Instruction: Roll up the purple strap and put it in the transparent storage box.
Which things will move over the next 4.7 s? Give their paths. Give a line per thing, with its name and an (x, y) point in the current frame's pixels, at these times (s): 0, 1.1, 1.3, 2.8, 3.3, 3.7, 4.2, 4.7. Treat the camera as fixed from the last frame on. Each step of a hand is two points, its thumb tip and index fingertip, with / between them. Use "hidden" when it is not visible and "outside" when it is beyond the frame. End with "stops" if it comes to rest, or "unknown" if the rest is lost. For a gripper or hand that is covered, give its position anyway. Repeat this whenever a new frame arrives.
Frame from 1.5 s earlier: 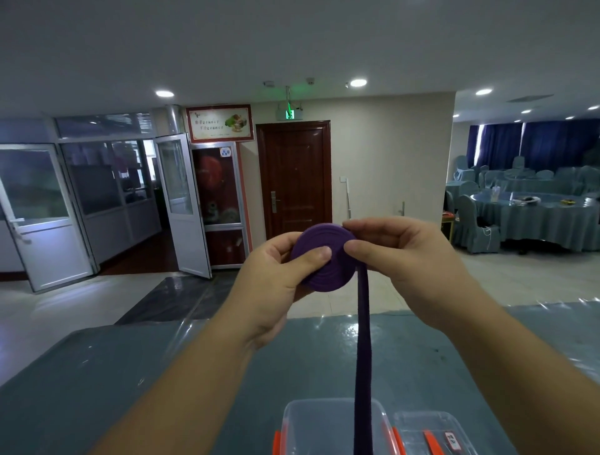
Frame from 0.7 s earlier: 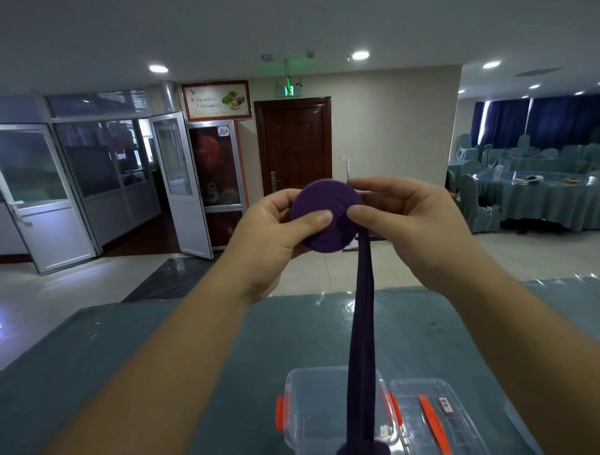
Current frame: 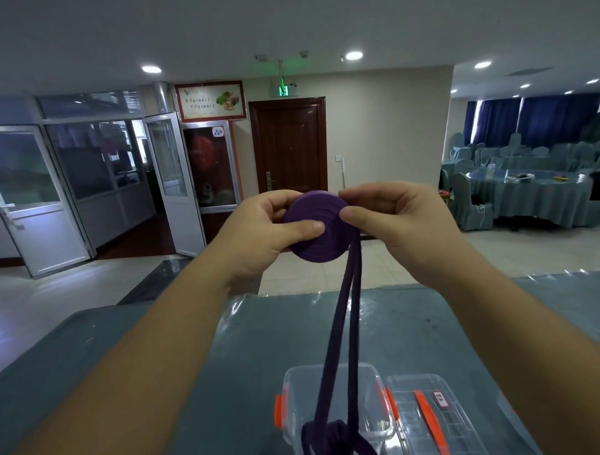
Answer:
purple strap: (321, 227) (324, 244) (322, 247) (327, 362) (342, 373) (368, 389) (376, 405) (376, 450)
purple strap: (333, 439) (358, 441) (359, 450) outside outside outside outside (314, 415)
left hand: (321, 229)/(316, 201) (323, 238)/(319, 217) (317, 242)/(315, 224) outside/(338, 452) outside outside (304, 411)/(311, 406) (287, 342)/(290, 345)
right hand: (345, 214)/(341, 193) (349, 238)/(341, 208) (344, 243)/(336, 212) (348, 354)/(339, 324) (366, 368)/(355, 337) (388, 380)/(376, 351) (393, 396)/(382, 372) (391, 434)/(375, 410)

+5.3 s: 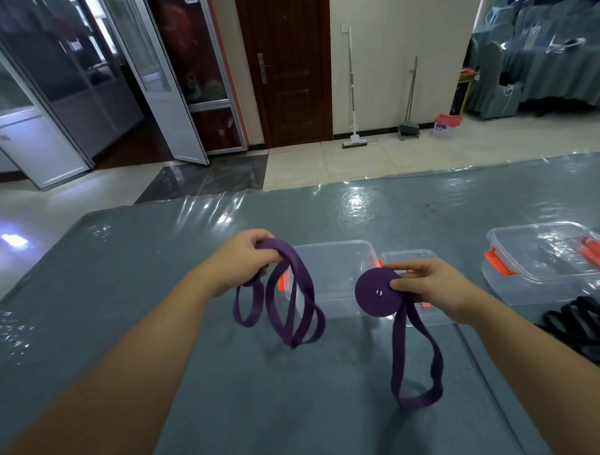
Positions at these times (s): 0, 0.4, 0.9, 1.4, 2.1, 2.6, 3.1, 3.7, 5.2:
purple strap: (380, 293) (375, 265) (350, 247) (335, 223) (322, 152) (326, 100) (338, 86) (330, 98) (320, 93)
purple strap: (284, 291) (306, 357) (290, 312) stops
left hand: (282, 256)/(279, 256) (296, 341)/(296, 333) (304, 307)/(306, 292) (332, 221)/(335, 203) (322, 142)/(331, 125) (316, 75)/(327, 79) (327, 89)/(332, 71) (324, 87)/(325, 70) (319, 88)/(310, 60)
right hand: (393, 286)/(384, 269) (391, 260)/(384, 241) (366, 240)/(360, 213) (348, 213)/(347, 195) (348, 129)/(343, 94) (358, 76)/(356, 40) (386, 57)/(382, 27) (373, 70)/(374, 33) (368, 84)/(366, 41)

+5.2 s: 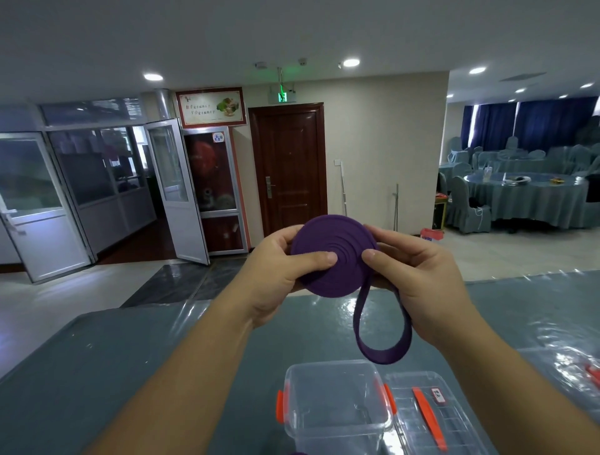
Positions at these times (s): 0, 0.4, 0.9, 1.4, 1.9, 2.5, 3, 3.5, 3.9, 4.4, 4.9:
purple strap: (335, 256) (338, 249) (338, 268) (341, 273) (343, 261) (344, 268) (340, 266) (344, 268) (353, 289) (372, 358) (339, 384)
left hand: (335, 257)/(326, 230) (338, 256)/(330, 230) (339, 265)/(332, 246) (343, 271)/(336, 251) (338, 262)/(333, 243) (340, 268)/(335, 250) (337, 267)/(333, 251) (346, 268)/(333, 252) (356, 289)/(342, 278) (362, 347)/(362, 351) (333, 378)/(329, 375)
right hand: (369, 254)/(365, 225) (381, 240)/(376, 222) (374, 258)/(369, 232) (380, 256)/(377, 240) (382, 243)/(380, 229) (383, 252)/(379, 237) (388, 252)/(372, 241) (391, 264)/(382, 251) (386, 295)/(386, 278) (397, 359)/(392, 342) (356, 387)/(359, 366)

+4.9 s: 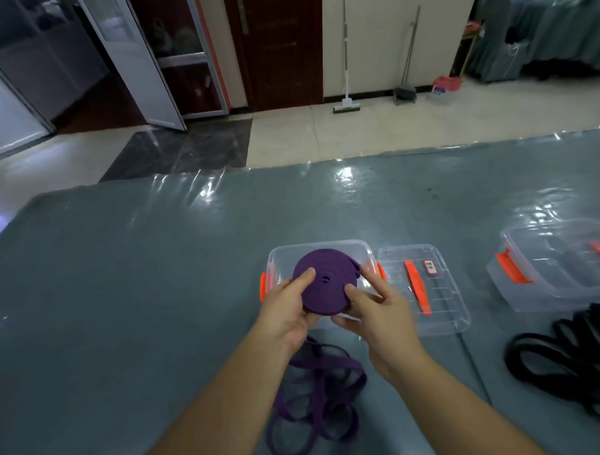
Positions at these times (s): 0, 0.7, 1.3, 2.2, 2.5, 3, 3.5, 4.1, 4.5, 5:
purple strap: (326, 281) (324, 281) (324, 298) (325, 295) stops
purple strap: (319, 394) (319, 394) (319, 394) (319, 394) (319, 394) (311, 396) (311, 389) (312, 379) (314, 380) (334, 385)
left hand: (318, 275)/(313, 272) (308, 277)/(311, 276) (309, 294)/(309, 296) (311, 291)/(308, 299) (316, 280)/(319, 288) (285, 340)/(285, 351) (281, 377)/(276, 368) (273, 353)/(265, 353) (288, 363)/(287, 344) (348, 298)/(344, 288)
right hand: (347, 287)/(353, 263) (337, 279)/(337, 268) (335, 288)/(331, 281) (337, 291)/(340, 293) (332, 279)/(328, 285) (310, 354)/(303, 360) (327, 396)/(324, 378) (337, 341)/(333, 336) (356, 340)/(347, 334) (368, 300)/(353, 287)

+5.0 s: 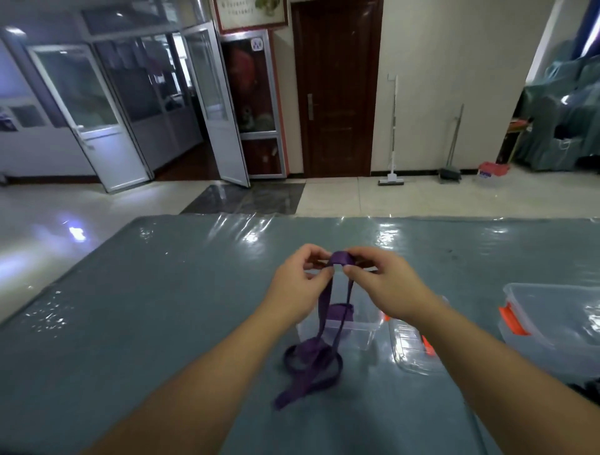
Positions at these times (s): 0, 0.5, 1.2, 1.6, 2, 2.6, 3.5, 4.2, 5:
purple strap: (322, 342) (332, 209) (329, 161) (317, 159) (323, 130) (317, 123) (310, 89) (316, 107) (318, 97)
left hand: (334, 267)/(331, 259) (315, 147)/(315, 133) (290, 105)/(316, 79) (291, 105)/(302, 96) (287, 94)/(298, 70) (281, 92)/(294, 68) (289, 82)/(283, 53) (290, 97)/(296, 69) (291, 84)/(310, 78)
right hand: (344, 267)/(336, 258) (332, 140)/(332, 128) (315, 94)/(299, 97) (298, 115)/(289, 120) (315, 84)/(300, 84) (302, 79)/(300, 78) (299, 76)/(299, 58) (303, 94)/(302, 79) (312, 91)/(312, 60)

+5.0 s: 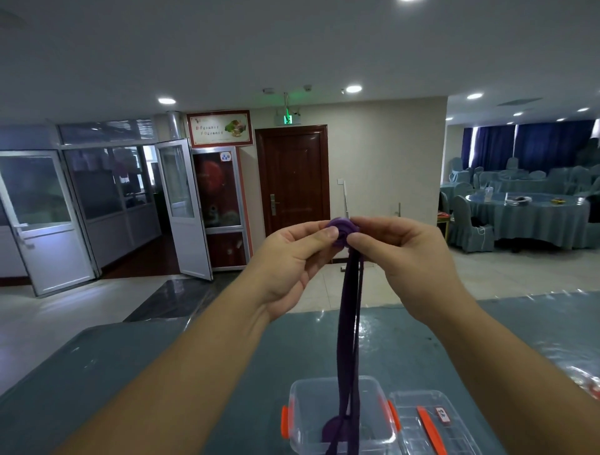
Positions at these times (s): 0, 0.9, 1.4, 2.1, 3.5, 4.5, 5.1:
purple strap: (343, 235) (341, 268) (343, 259) (347, 232) (347, 233) (350, 251) (351, 253)
left hand: (335, 235)/(342, 225) (342, 265)/(345, 256) (340, 256)/(343, 244) (336, 235)/(340, 224) (344, 237)/(346, 225) (346, 246)/(347, 241) (343, 255)/(348, 239)
right hand: (352, 240)/(351, 220) (348, 268)/(335, 250) (349, 258)/(340, 244) (356, 238)/(353, 211) (362, 232)/(360, 216) (362, 245)/(356, 230) (362, 243)/(357, 229)

